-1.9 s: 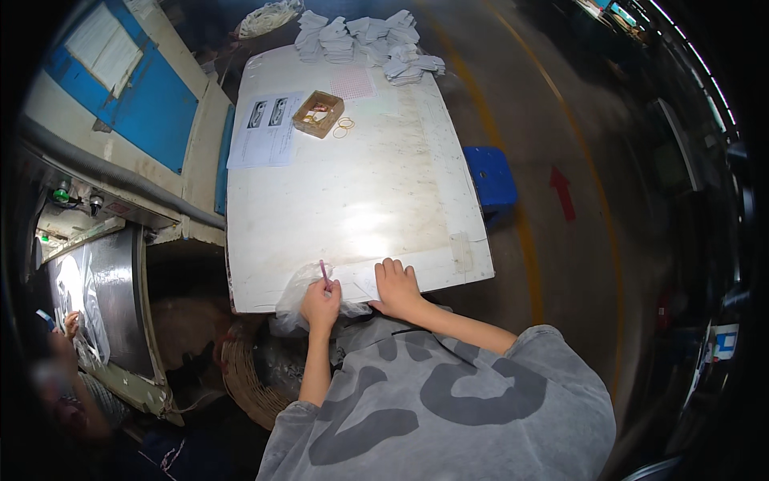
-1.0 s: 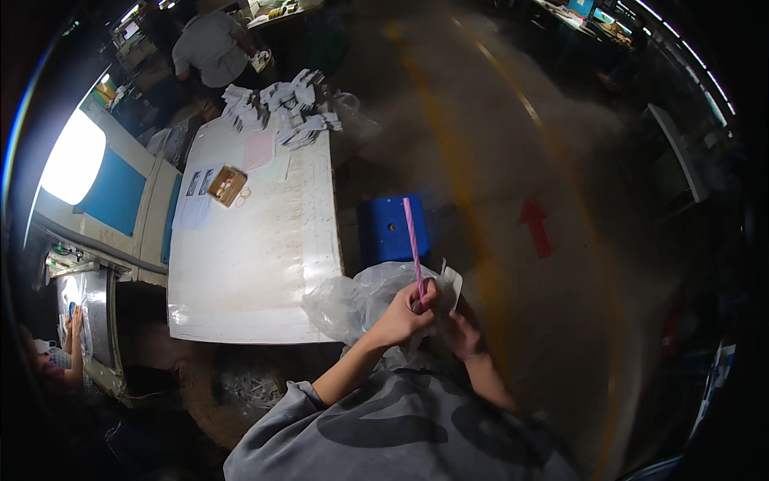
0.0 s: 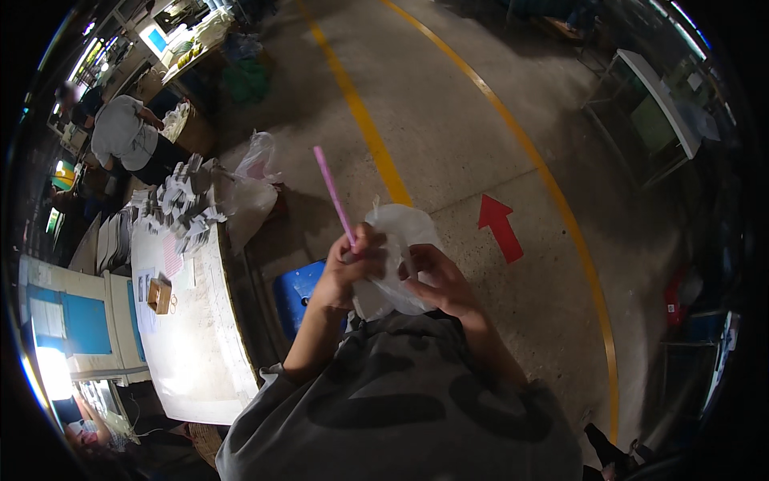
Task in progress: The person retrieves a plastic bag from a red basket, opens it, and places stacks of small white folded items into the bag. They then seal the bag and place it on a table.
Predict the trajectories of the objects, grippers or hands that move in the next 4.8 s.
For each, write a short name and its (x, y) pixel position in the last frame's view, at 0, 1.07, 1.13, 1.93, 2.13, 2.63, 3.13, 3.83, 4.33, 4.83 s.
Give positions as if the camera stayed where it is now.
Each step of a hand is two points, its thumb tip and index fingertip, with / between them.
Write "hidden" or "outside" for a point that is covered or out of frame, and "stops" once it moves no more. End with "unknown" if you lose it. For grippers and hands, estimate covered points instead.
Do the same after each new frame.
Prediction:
clear plastic bag: (399, 253) (299, 193) (293, 191) (241, 168) (230, 179) (160, 263) (141, 277) (122, 264) (135, 251) (138, 262)
pink pen: (335, 198) (238, 241) (234, 239) (200, 206) (210, 233) (142, 336) (115, 326) (94, 302) (111, 273) (137, 267)
white rounded tag: hidden (336, 181) (330, 175) (227, 176) (211, 199) (139, 328) (118, 308) (98, 290) (121, 247) (158, 237)
stack of white cards: hidden (310, 231) (303, 229) hidden hidden hidden (140, 295) (122, 284) (131, 264) (159, 259)
banded bundle of white cut pieces: (192, 225) (192, 225) (192, 225) (192, 225) (192, 225) (201, 238) (204, 236) (137, 229) (177, 261) (170, 251)
left hand: (377, 268)/(356, 250) (292, 223)/(280, 234) (280, 219)/(269, 231) (218, 187)/(233, 180) (212, 219)/(223, 209) (151, 332)/(150, 314) (120, 317)/(125, 309) (98, 300)/(107, 294) (111, 269)/(122, 265) (144, 255)/(156, 259)
right hand: (407, 285)/(408, 255) (343, 182)/(346, 176) (328, 173)/(332, 169) (222, 171)/(225, 177) (204, 196)/(206, 202) (223, 231)/(203, 219) (217, 225)/(204, 221) (151, 214)/(154, 239) (186, 249)/(174, 265) (168, 251)/(173, 264)

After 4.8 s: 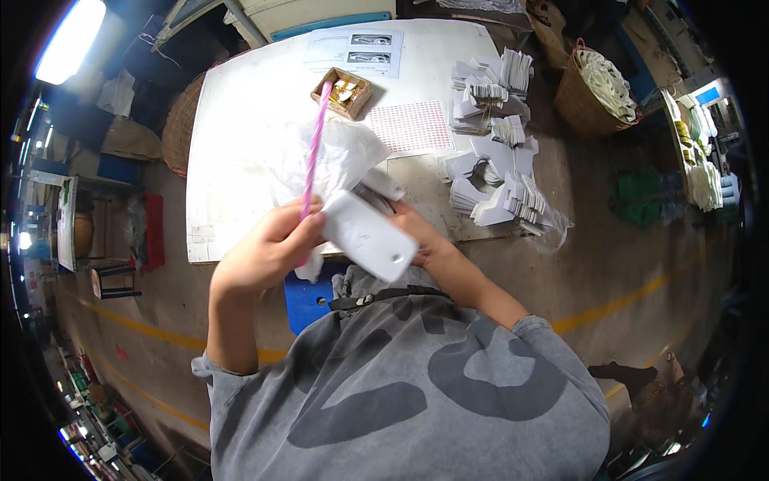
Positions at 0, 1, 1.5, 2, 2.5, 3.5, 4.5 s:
clear plastic bag: (327, 162) (332, 171) (330, 168) (349, 191) (363, 188) (364, 166) (328, 150)
pink pen: (314, 162) (348, 204) (220, 211) (196, 209) (200, 214) (262, 234) (216, 200)
white rounded tag: (369, 236) (384, 292) (292, 263) (230, 258) (241, 249) (326, 296) (214, 151)
stack of white cards: (309, 265) (273, 286) (258, 295) (272, 286) (277, 295) (286, 315) (269, 230)
banded bundle of white cut pieces: (377, 190) (347, 180) (330, 168) hidden hidden (376, 138) (330, 162)
left hand: (322, 214)/(332, 212) (351, 261)/(371, 263) (251, 250)/(274, 225) (220, 244)/(252, 222) (216, 236)/(240, 214) (293, 273)/(330, 254) (222, 181)/(224, 202)
right hand: (367, 205)/(358, 184) (386, 204)/(370, 211) (378, 222)/(362, 211) (407, 218)/(383, 206) (406, 222)/(380, 212) (416, 210)/(387, 205) (388, 171)/(384, 156)

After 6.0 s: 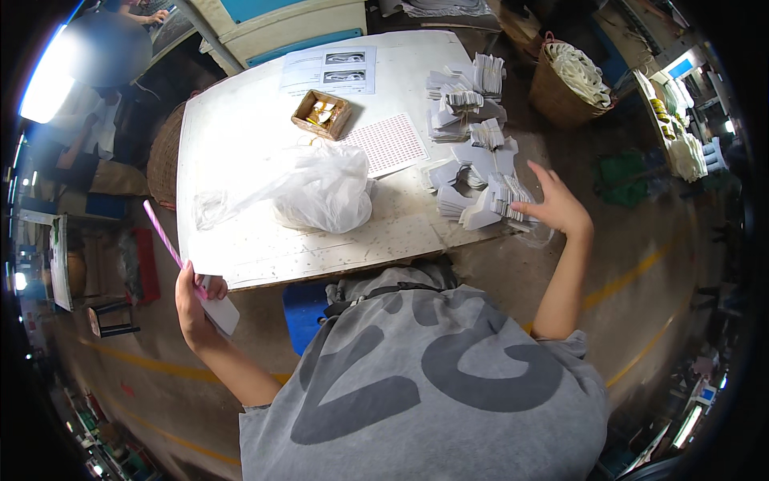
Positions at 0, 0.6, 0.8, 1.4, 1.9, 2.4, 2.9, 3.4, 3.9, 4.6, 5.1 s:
clear plastic bag: (310, 190) (310, 190) (310, 190) (310, 190) (310, 190) (310, 190) (310, 190) (293, 195) (293, 197) (297, 305) (289, 257)
pink pen: (168, 243) (241, 243) (182, 245) (416, 198) (367, 182) (423, 195) stops
white rounded tag: (204, 255) (275, 250) (211, 236) (443, 244) (397, 184) stops
stack of white cards: (219, 313) (259, 296) (232, 282) (372, 281) (373, 244) (361, 265) (220, 302) (254, 284) (274, 274) (253, 320) (223, 303)
banded bundle of white cut pieces: (487, 202) (497, 200) (498, 200) (501, 206) (494, 224) (512, 237) (511, 232) (531, 192) (160, 311) (253, 194) (278, 258)
left hand: (187, 261)/(197, 277) (253, 254)/(261, 266) (198, 248)/(211, 255) (400, 225)/(402, 246) (381, 198)/(389, 209) (384, 225)/(382, 207) (190, 268)/(222, 240) (244, 240)/(230, 221) (241, 231)/(228, 223) (250, 322)/(219, 236) (238, 308)/(195, 247)
right hand: (517, 206)/(530, 160) (499, 235)/(513, 191) (494, 236)/(507, 193) (486, 242)/(496, 203) (468, 251)/(497, 225) (479, 255)/(501, 225) (509, 266)/(502, 250) (531, 217)/(514, 169) (507, 165)/(441, 120) (324, 252)/(283, 223) (327, 278)/(300, 232)

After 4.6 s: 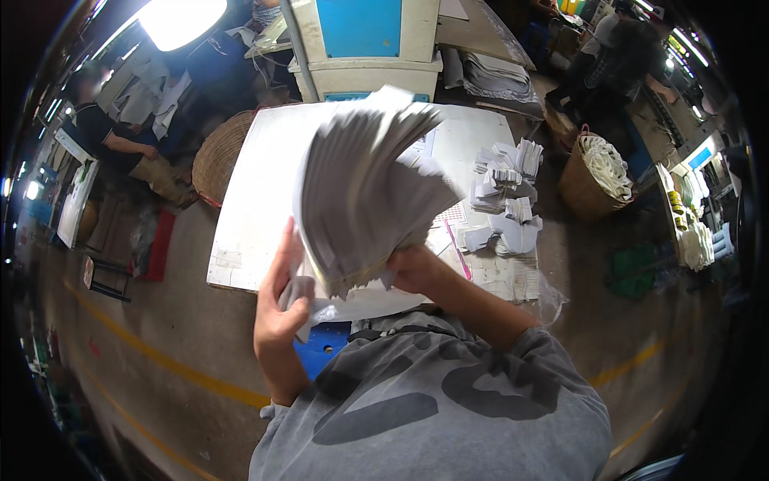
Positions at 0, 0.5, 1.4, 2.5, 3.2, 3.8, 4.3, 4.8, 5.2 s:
clear plastic bag: (342, 307) (342, 267) (321, 265) (329, 272) (358, 264) (387, 260) (379, 293) (376, 296) (371, 297)
stack of white cards: (300, 307) (268, 288) (284, 281) (272, 288) (293, 313) (313, 303) (304, 320) (303, 315) (298, 314)
banded bundle of white cut pieces: (367, 192) (339, 261) (362, 251) (369, 266) (366, 257) (404, 256) (375, 300) (371, 302) (367, 305)
left hand: (299, 308)/(293, 227) (282, 296)/(259, 231) (301, 291)/(245, 221) (289, 296)/(217, 232) (279, 286)/(226, 221) (312, 276)/(272, 181) (324, 320)/(284, 218) (325, 328)/(287, 230) (318, 323)/(281, 232)
right hand: (388, 262)/(357, 232) (366, 297)/(352, 252) (385, 286)/(380, 237) (402, 301)/(400, 249) (436, 274)/(421, 247) (496, 252)/(486, 239) (383, 305)/(371, 263) (400, 327)/(379, 262) (399, 320)/(386, 267)

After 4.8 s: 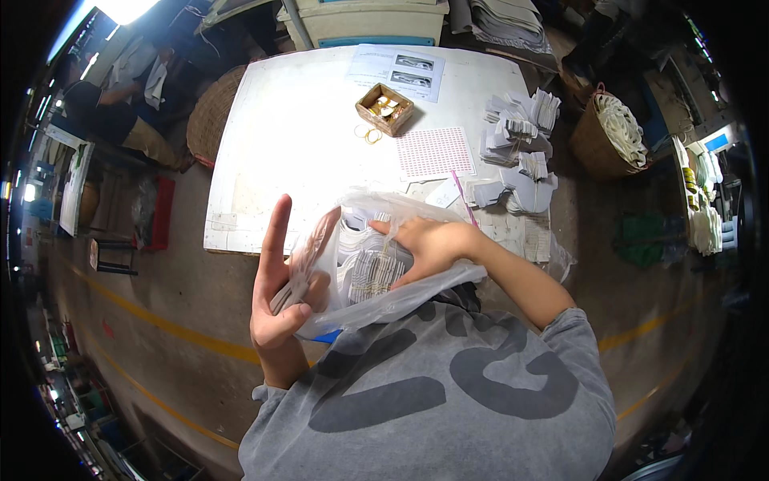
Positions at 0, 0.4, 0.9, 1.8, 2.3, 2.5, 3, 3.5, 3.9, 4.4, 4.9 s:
clear plastic bag: (373, 265) (366, 264) (369, 249) (377, 250) (382, 254) (384, 251) (358, 254) (338, 247) (351, 250) (360, 254) (371, 252)
stack of white cards: (288, 292) (283, 291) (279, 272) (288, 271) (292, 277) (303, 281) (272, 272) (287, 280) (275, 289) (288, 292) (295, 278)
banded bundle of white cut pieces: (370, 265) (367, 267) (374, 240) (390, 231) (394, 233) (399, 233) (366, 237) (336, 215) (345, 217) (349, 219) (342, 224)
left hand: (312, 307)/(269, 195) (305, 302)/(262, 197) (297, 290)/(273, 179) (296, 298)/(307, 176) (310, 297)/(304, 184) (315, 300)/(321, 192) (289, 291)/(278, 181) (280, 253)/(269, 172) (270, 270)/(282, 201) (287, 279)/(290, 216) (302, 292)/(315, 213)
right hand: (402, 292)/(380, 220) (401, 285)/(388, 224) (404, 250)/(390, 204) (401, 188)/(434, 186) (445, 248)/(409, 199) (450, 234)/(417, 191) (410, 257)/(358, 205) (365, 233)/(334, 186) (431, 240)/(432, 238) (407, 272)/(413, 264) (355, 238)/(352, 187)

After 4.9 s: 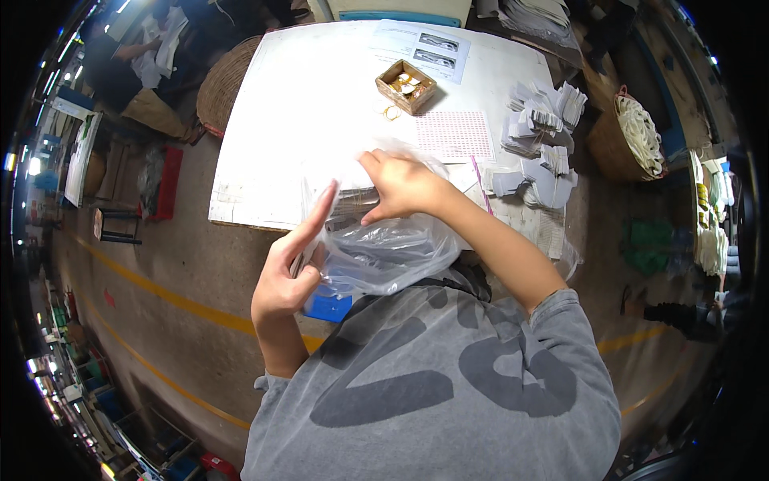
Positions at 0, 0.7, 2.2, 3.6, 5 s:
clear plastic bag: (384, 234) (376, 241) (392, 176) (371, 207) (369, 260)
stack of white cards: (303, 259) (276, 267) (306, 268) (264, 291) (319, 298)
banded bundle of white cut pieces: (354, 202) (338, 200) (410, 192) (396, 208) hidden
banded bundle of white cut pieces: (541, 178) (541, 178) (540, 177) (534, 186) (402, 136)
left hand: (309, 274)/(328, 190) (286, 286)/(297, 189) (302, 240)/(294, 151) (277, 309)/(278, 204) (339, 310)/(299, 197)
right hand: (367, 218)/(367, 164) (361, 217)/(341, 155) (545, 190)/(566, 156) (570, 203)/(555, 189) (442, 150)/(477, 87)

